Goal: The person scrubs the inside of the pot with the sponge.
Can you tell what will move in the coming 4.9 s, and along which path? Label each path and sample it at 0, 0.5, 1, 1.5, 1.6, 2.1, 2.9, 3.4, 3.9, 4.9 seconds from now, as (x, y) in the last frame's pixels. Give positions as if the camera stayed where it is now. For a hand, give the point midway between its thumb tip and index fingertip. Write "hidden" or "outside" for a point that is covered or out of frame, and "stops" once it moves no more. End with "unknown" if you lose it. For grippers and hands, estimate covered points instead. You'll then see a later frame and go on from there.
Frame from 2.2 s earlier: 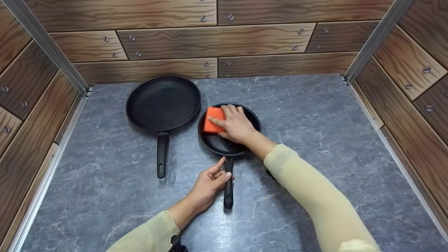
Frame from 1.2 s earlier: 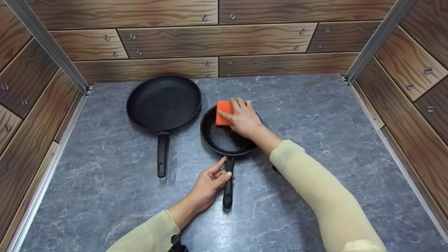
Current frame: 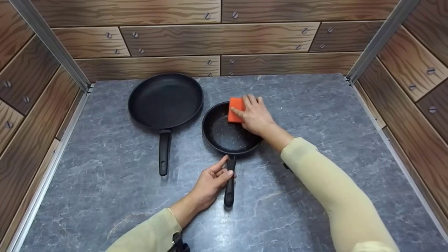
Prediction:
orange sponge: (237, 110) (240, 113) (240, 118) (239, 121) (240, 121) (237, 127) (236, 136) (232, 139) (226, 136) (221, 127)
right hand: (242, 120) (245, 122) (246, 128) (245, 130) (245, 130) (243, 136) (244, 144) (240, 146) (234, 143) (229, 134)

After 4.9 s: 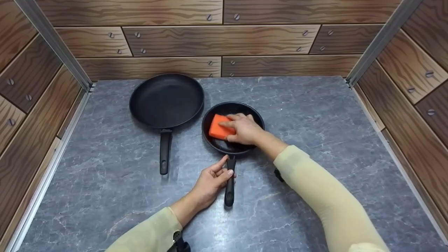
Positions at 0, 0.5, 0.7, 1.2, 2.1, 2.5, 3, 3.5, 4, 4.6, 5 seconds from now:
orange sponge: (222, 127) (226, 122) (229, 122) (234, 123) (237, 130) (238, 134) (237, 136) (235, 138) (230, 138) (223, 134) (222, 129)
right hand: (229, 134) (234, 129) (236, 128) (241, 130) (245, 137) (246, 141) (245, 143) (242, 145) (237, 144) (231, 140) (230, 136)

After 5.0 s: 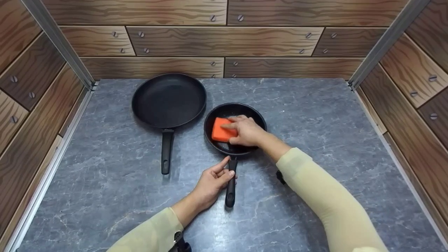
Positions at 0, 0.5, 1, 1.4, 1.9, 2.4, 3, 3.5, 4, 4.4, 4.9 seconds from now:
orange sponge: (224, 130) (230, 126) (235, 127) (238, 129) (239, 133) (238, 138) (237, 141) (250, 127) (279, 119) (291, 125) (296, 131)
right hand: (232, 136) (237, 132) (242, 133) (243, 135) (245, 140) (244, 143) (244, 145) (255, 134) (284, 126) (296, 130) (300, 136)

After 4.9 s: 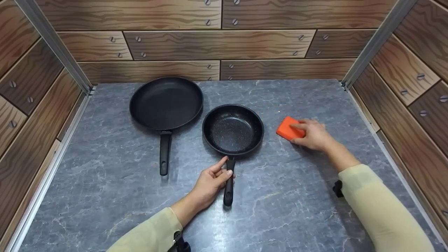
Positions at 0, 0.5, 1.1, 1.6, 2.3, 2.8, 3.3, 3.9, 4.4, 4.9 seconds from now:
small speckled black frying pan: (233, 130) (232, 130) (233, 130) (233, 130) (233, 129) (240, 123) (249, 115) (258, 105) (265, 99) (266, 97)
left hand: (235, 166) (236, 166) (221, 151) (222, 154) (222, 157) (230, 150) (240, 141) (252, 131) (259, 124) (260, 121)
right hand: (295, 135) (296, 133) (275, 137) (260, 151) (260, 157) (267, 148) (277, 137) (287, 126) (292, 118) (295, 115)

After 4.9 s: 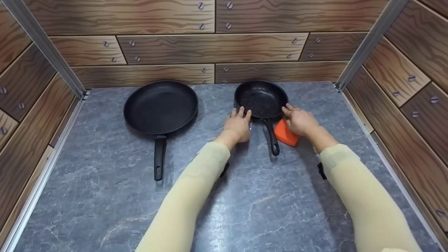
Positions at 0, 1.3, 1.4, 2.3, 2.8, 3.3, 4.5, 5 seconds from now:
large black frying pan: (161, 108) (161, 108) (161, 108) (161, 108) (161, 108) (162, 109) (179, 117) (191, 123)
left hand: (255, 124) (216, 116) (205, 116) (152, 132) (151, 137) (152, 138) (169, 147) (180, 154)
right hand: (290, 118) (257, 109) (248, 111) (199, 129) (197, 134) (198, 133) (216, 141) (228, 150)

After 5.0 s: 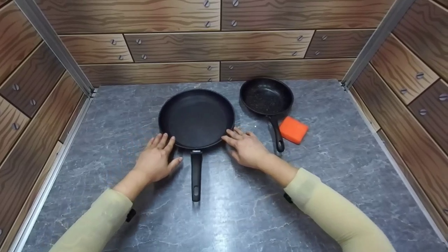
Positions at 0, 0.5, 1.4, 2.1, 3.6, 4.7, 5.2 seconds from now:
orange sponge: (293, 130) (293, 130) (293, 130) (293, 130) (292, 129) (295, 124) (281, 105)
large black frying pan: (197, 120) (204, 125) (207, 127) stops
right hand: (233, 147) (241, 153) unknown

